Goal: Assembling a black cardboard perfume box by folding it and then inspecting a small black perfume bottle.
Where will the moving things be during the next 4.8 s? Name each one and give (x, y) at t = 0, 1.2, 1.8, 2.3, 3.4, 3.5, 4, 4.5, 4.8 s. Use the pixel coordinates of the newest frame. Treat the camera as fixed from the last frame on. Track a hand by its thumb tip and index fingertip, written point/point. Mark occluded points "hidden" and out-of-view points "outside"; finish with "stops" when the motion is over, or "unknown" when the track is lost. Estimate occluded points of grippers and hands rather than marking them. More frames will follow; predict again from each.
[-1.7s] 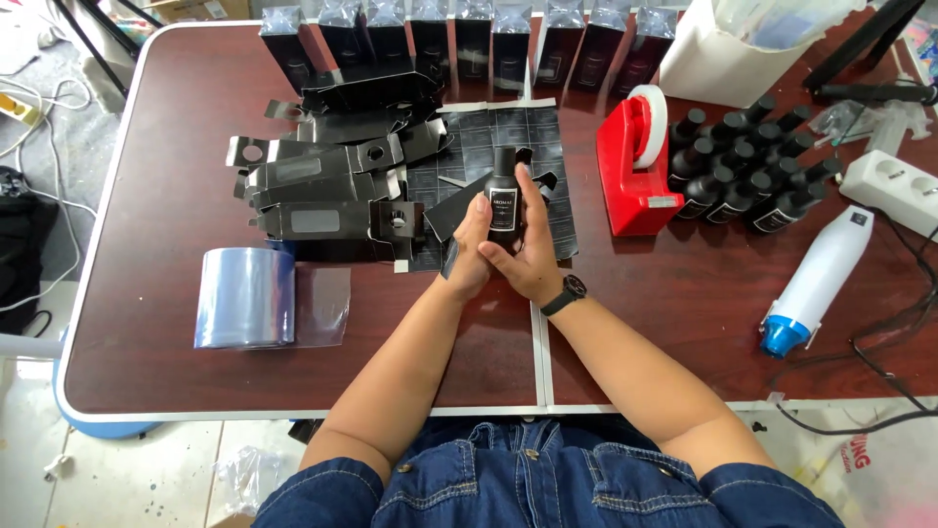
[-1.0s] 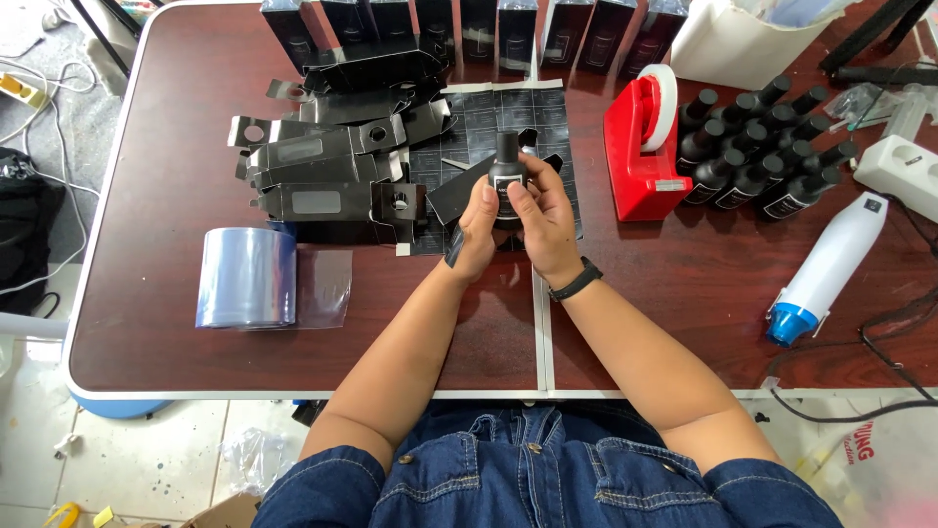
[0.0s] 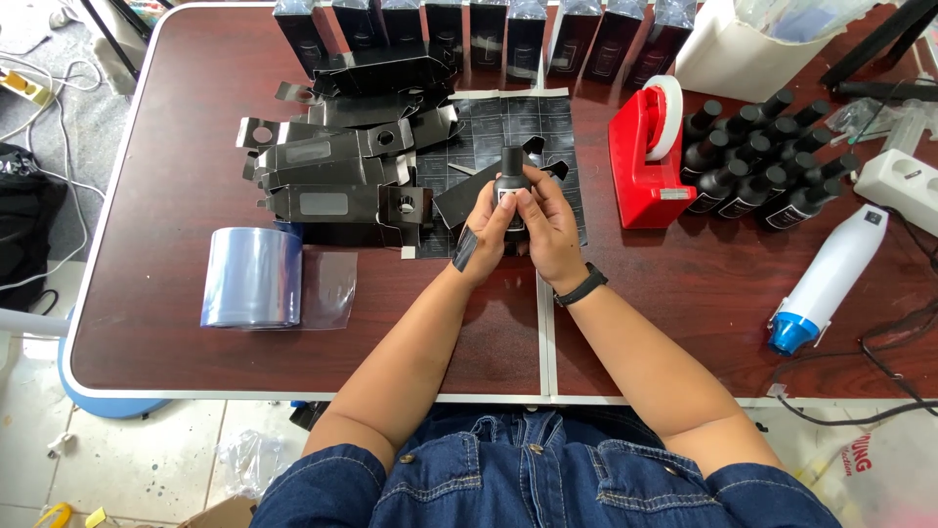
left hand: (509, 192)/(524, 195) (515, 188)/(522, 190) (507, 188)/(516, 198) (500, 182)/(513, 194) (492, 184)/(511, 173) (495, 186)/(512, 175) (494, 184)/(513, 168) (498, 192)/(514, 169) (495, 193)/(513, 170)
right hand: (527, 191)/(515, 173) (524, 186)/(512, 172) (523, 187)/(505, 174) (523, 185)/(502, 167) (510, 198)/(508, 157) (516, 193)/(513, 155) (502, 210)/(513, 148) (510, 207)/(517, 151) (526, 189)/(520, 153)

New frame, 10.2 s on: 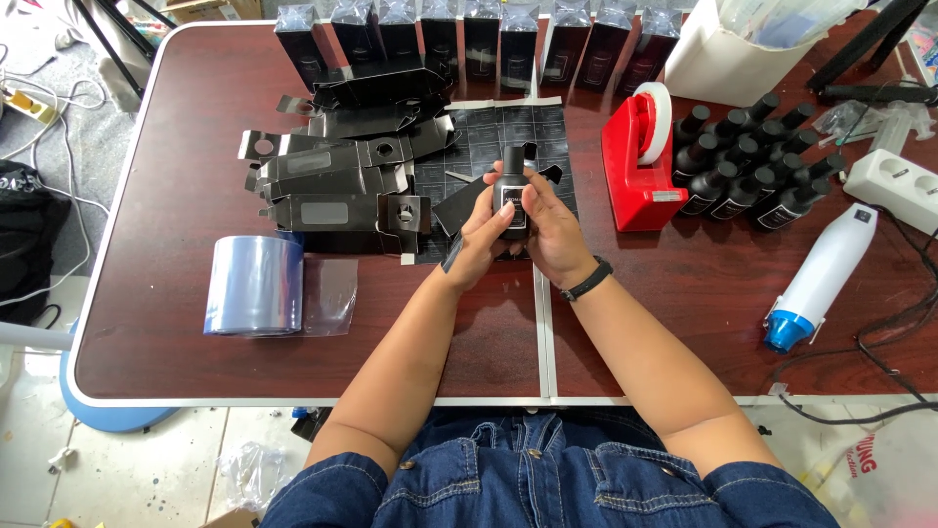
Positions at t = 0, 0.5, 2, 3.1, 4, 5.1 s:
small black perfume bottle: (511, 195) (513, 188) (507, 182) (519, 185) (506, 177) (510, 168)
left hand: (510, 205)/(513, 179) (500, 196)/(514, 173) (496, 200)/(508, 177) (511, 212)/(501, 180) (479, 186)/(479, 157) (476, 182)/(471, 150)
right hand: (526, 184)/(502, 164) (515, 201)/(509, 155) (503, 216)/(508, 144) (550, 170)/(540, 154) (554, 164)/(546, 158) (544, 167)/(541, 149)

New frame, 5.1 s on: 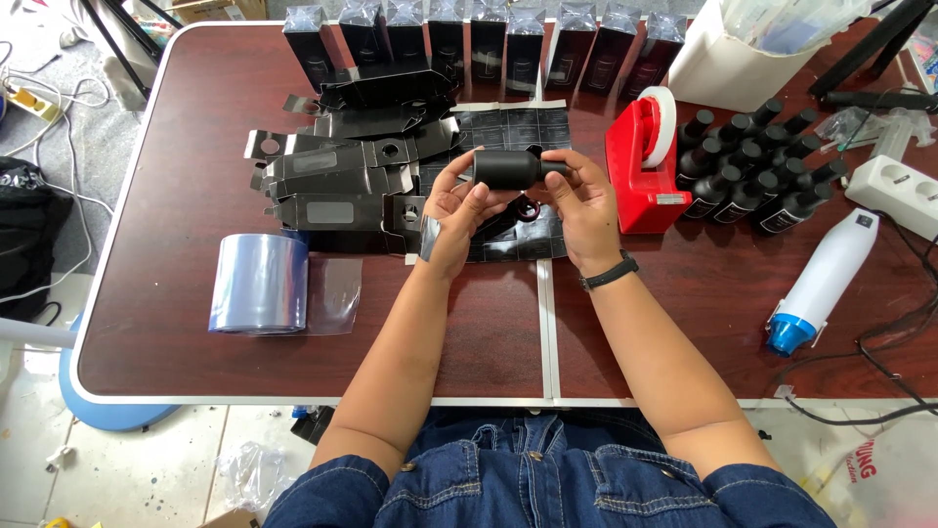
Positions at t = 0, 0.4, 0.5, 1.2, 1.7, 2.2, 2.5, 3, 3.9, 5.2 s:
left hand: (483, 184)/(477, 152) (487, 187)/(481, 160) (485, 186)/(480, 157) (490, 190)/(483, 162) (493, 188)/(482, 150) (486, 189)/(475, 156) (494, 193)/(479, 158) (494, 192)/(479, 149) (498, 194)/(484, 153) (505, 196)/(488, 149)

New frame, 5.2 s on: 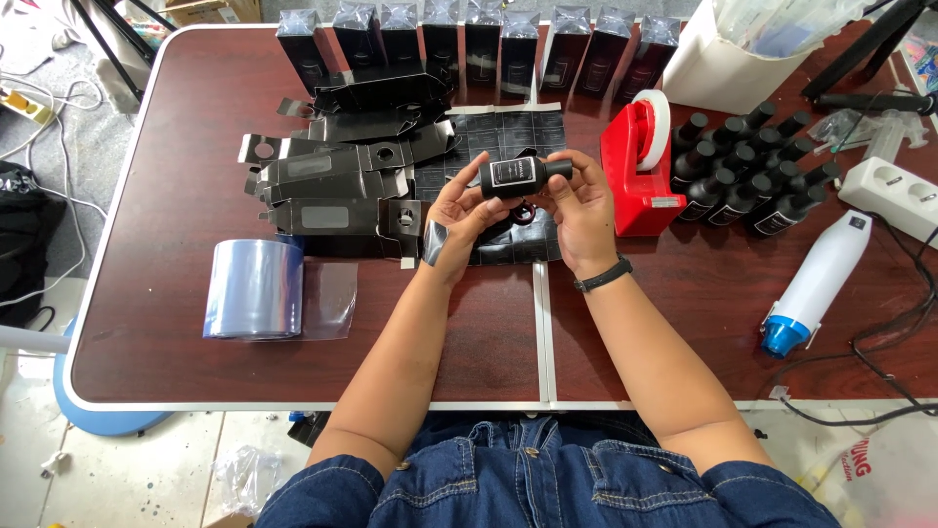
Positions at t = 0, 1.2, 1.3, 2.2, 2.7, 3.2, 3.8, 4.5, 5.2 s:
left hand: (501, 200)/(483, 154) (482, 190)/(472, 158) (483, 192)/(471, 157) (486, 192)/(469, 154) (508, 207)/(484, 162) (503, 206)/(487, 158) (507, 205)/(489, 164) (515, 210)/(501, 180) (517, 211)/(496, 169)
right hand: (557, 174)/(557, 157) (545, 177)/(547, 146) (550, 173)/(550, 143) (553, 175)/(561, 160) (562, 170)/(565, 142) (564, 171)/(568, 152) (558, 173)/(569, 147) (537, 182)/(563, 132) (530, 192)/(541, 155)

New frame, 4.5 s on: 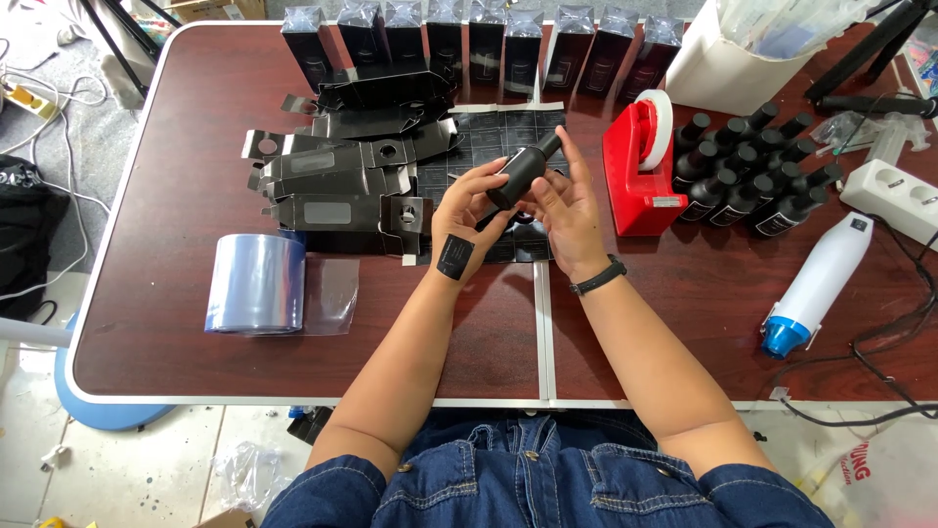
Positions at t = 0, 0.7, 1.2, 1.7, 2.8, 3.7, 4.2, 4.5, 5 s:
left hand: (517, 207)/(503, 177) (518, 208)/(498, 166) (515, 209)/(512, 184) (515, 210)/(494, 167) (497, 194)/(487, 163) (499, 195)/(489, 175) (520, 214)/(504, 194) (522, 216)/(508, 193) (522, 215)/(511, 191)
right hand: (538, 180)/(565, 131) (531, 190)/(543, 153) (528, 190)/(529, 157) (526, 192)/(532, 160) (531, 197)/(533, 168) (540, 179)/(549, 150) (560, 170)/(560, 148) stops

